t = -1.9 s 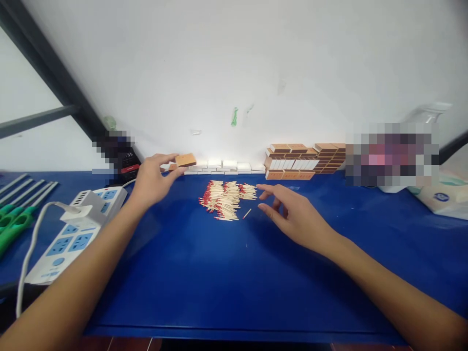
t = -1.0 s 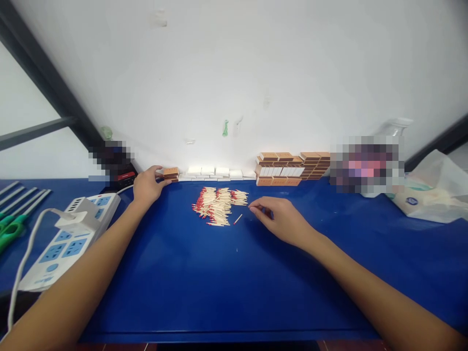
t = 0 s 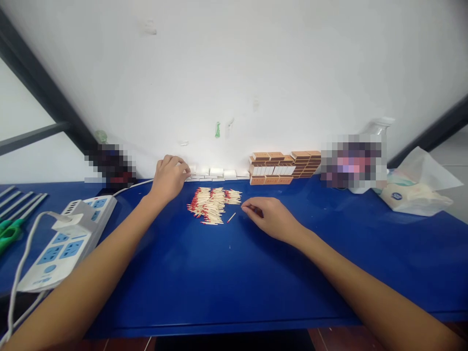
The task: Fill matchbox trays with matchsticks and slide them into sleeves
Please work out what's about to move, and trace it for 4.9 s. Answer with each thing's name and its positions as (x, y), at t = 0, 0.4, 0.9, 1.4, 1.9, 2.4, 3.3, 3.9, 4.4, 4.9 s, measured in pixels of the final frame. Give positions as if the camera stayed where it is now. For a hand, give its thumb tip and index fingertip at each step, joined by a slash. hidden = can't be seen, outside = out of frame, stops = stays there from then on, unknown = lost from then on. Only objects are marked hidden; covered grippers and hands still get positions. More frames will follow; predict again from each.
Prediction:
white matchbox tray: (190, 169) (229, 238) (223, 238) (225, 237) (226, 236) stops
red-tipped matchstick: (231, 217) (231, 217) (232, 219) (223, 234) (221, 233) (221, 233) (221, 233) hidden hidden hidden
small bunch of matchsticks: hidden hidden hidden hidden (232, 203) (235, 208) (237, 213) (228, 233) stops
left hand: (188, 174)/(190, 175) (233, 246)/(230, 241) (224, 247)/(225, 233) (227, 245)/(227, 233) (228, 250)/(225, 233) (226, 245)/(225, 232) stops
right hand: (246, 209)/(244, 214) (241, 214)/(237, 210) (236, 217)/(239, 221) (229, 231)/(231, 235) (235, 206)/(234, 203) (239, 207)/(242, 210) (241, 212)/(246, 217) (237, 230)/(239, 231) (233, 231)/(235, 235) (235, 234)/(237, 238)

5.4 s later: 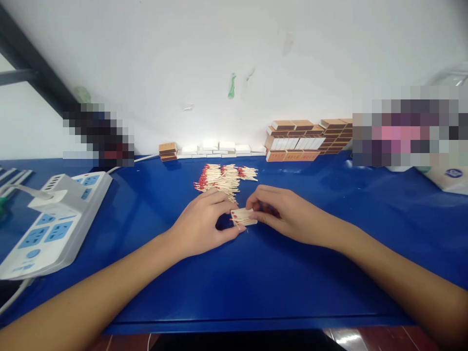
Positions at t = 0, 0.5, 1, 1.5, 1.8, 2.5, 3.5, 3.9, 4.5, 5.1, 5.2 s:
left hand: (242, 227)/(241, 216) (242, 226)/(237, 218) (243, 229)/(233, 222) (240, 226)/(233, 221) (246, 227)/(239, 216) (243, 228)/(240, 214) (247, 232)/(242, 220) (249, 234)/(242, 222) (246, 229)/(241, 216) stops
right hand: (251, 213)/(250, 215) (241, 228)/(238, 225) (236, 234)/(236, 226) (238, 227)/(237, 231) (247, 208)/(246, 212) (248, 205)/(248, 211) (245, 223)/(246, 226) (242, 225)/(247, 225) (247, 219)/(246, 221) (249, 180)/(251, 179) (248, 180)/(251, 181)

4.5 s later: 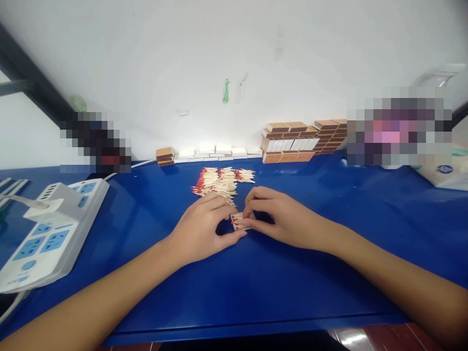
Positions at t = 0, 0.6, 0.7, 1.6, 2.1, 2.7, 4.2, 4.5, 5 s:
small bunch of matchsticks: hidden (246, 178) (246, 178) (249, 187) (244, 209) (241, 215) (241, 218) (242, 220) (246, 222)
right hand: (245, 221)/(245, 223) (247, 182)/(248, 181) (246, 182)/(249, 182) (250, 185)/(256, 188) (249, 207)/(255, 211) (248, 215)/(251, 219) (242, 221)/(239, 221) (241, 224)/(233, 224) (237, 227)/(239, 229)

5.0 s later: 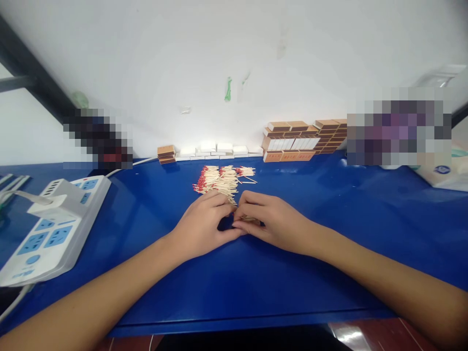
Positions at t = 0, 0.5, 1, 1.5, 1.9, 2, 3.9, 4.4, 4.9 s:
left hand: (244, 228)/(235, 221) (247, 229)/(238, 219) (248, 230)/(239, 217) (249, 230)/(239, 218) (248, 230)/(240, 216) (248, 230)/(240, 216) (247, 230)/(241, 213) stops
right hand: (238, 224)/(240, 226) (241, 223)/(242, 224) (242, 222)/(244, 225) (240, 217)/(246, 219) (246, 216)/(249, 218) (245, 217)/(250, 218) unknown

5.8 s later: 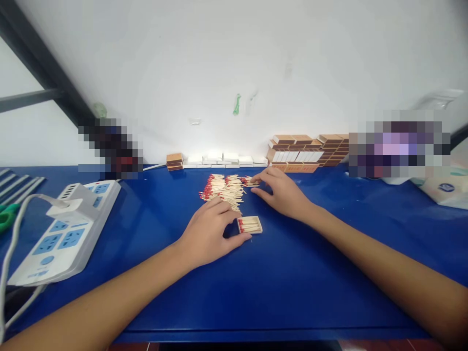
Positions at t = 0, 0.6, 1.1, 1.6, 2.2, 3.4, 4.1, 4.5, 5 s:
small bunch of matchsticks: (252, 184) (251, 192) (252, 197) (252, 199) (248, 219) (249, 221) (248, 223) (249, 221) hidden
right hand: (253, 190)/(252, 188) (253, 191)/(257, 194) (254, 197)/(259, 199) (257, 196)/(262, 201) (255, 223)/(257, 224) (254, 220)/(252, 224) (252, 222)/(253, 224) (250, 221)/(256, 223) (255, 187)/(253, 187)

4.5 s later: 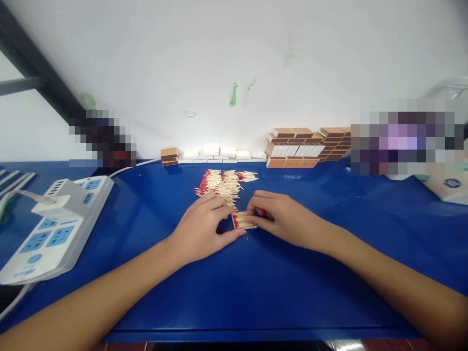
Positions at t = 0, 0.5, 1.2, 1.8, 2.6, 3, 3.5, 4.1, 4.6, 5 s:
small bunch of matchsticks: hidden hidden hidden hidden (245, 184) (248, 197) (241, 216) stops
right hand: (244, 220)/(252, 222) (251, 184)/(250, 185) (241, 220)/(244, 223) (255, 192)/(260, 196) (247, 184)/(250, 185) (251, 196)/(253, 199) (242, 211)/(246, 216) (243, 215)/(244, 220) (240, 218)/(245, 222) (238, 222)/(244, 224)

